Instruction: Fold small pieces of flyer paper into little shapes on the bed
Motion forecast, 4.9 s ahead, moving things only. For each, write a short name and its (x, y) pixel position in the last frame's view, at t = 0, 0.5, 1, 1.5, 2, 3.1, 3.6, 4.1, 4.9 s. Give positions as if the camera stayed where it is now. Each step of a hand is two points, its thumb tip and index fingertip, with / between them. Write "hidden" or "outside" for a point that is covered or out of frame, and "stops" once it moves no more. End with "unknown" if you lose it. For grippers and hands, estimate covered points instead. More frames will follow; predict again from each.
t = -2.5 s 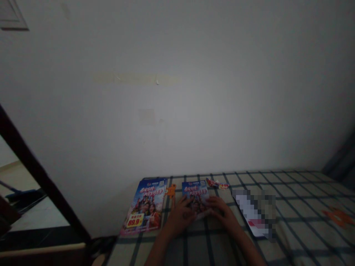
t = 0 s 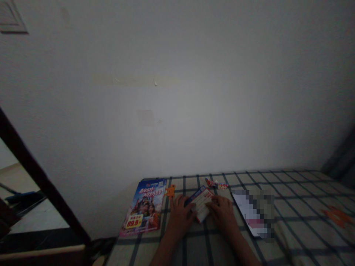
left hand: (195, 213)/(196, 205) (196, 214)/(198, 213) (191, 212)/(195, 206) (191, 212)/(195, 208) (190, 211)/(194, 207) (190, 211)/(193, 207) (191, 211)/(194, 205) (191, 211)/(195, 205) (190, 208)/(192, 204)

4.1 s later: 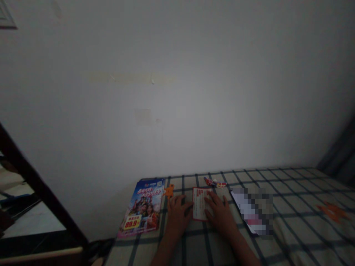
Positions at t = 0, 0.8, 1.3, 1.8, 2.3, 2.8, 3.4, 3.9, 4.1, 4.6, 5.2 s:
left hand: (189, 210)/(193, 204) (188, 207)/(190, 203) (188, 207)/(190, 203) (190, 206)/(191, 197) (191, 202)/(192, 193) (193, 203)/(194, 195) (193, 203)/(194, 194) (194, 204)/(199, 194) stops

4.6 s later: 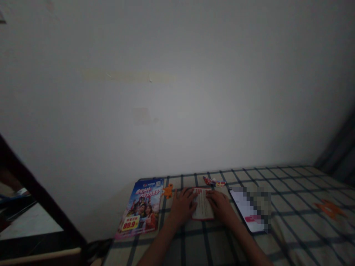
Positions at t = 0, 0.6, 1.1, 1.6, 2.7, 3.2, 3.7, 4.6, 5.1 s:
left hand: (196, 204)/(198, 194) (196, 204)/(198, 194) (196, 204)/(198, 194) (196, 204)/(198, 194) (201, 211)/(202, 197) stops
right hand: (210, 199)/(206, 197) (214, 202)/(206, 195) (219, 213)/(208, 198) (220, 221)/(211, 203) (215, 209)/(210, 206) (213, 200)/(208, 195) (212, 195)/(209, 190) (212, 201)/(208, 194) (214, 213)/(209, 201)

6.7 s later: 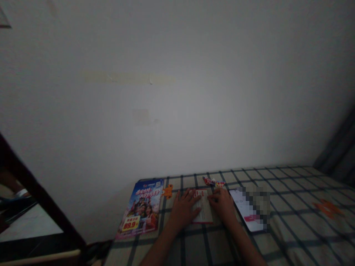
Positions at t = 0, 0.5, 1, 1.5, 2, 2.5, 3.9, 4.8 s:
right hand: (211, 199)/(209, 199) (208, 192)/(208, 191) (210, 191)/(208, 189) (210, 194)/(209, 195) (211, 205)/(210, 207) (213, 215)/(213, 217) (212, 207)/(211, 207) (208, 191)/(208, 190)

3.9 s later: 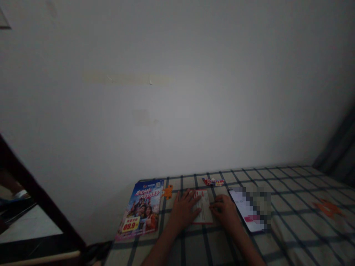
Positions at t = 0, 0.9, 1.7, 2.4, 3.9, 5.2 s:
right hand: (213, 207)/(211, 208) (209, 191)/(208, 191) (210, 195)/(208, 193) (213, 207)/(209, 201) (210, 221)/(206, 215) (209, 199)/(207, 195)

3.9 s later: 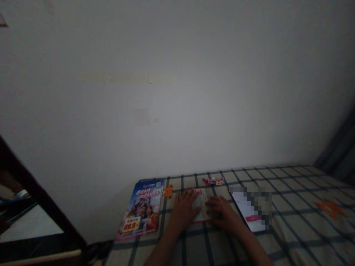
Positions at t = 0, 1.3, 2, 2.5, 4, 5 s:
left hand: (199, 208)/(199, 193) (194, 204)/(197, 195) (192, 201)/(195, 199) (192, 200)/(194, 197) (197, 205)/(198, 204) (196, 209)/(198, 205)
right hand: (211, 221)/(207, 214) (210, 199)/(208, 194) (206, 204)/(202, 199) (205, 204)/(202, 196) (208, 202)/(208, 198) (208, 202)/(204, 195)

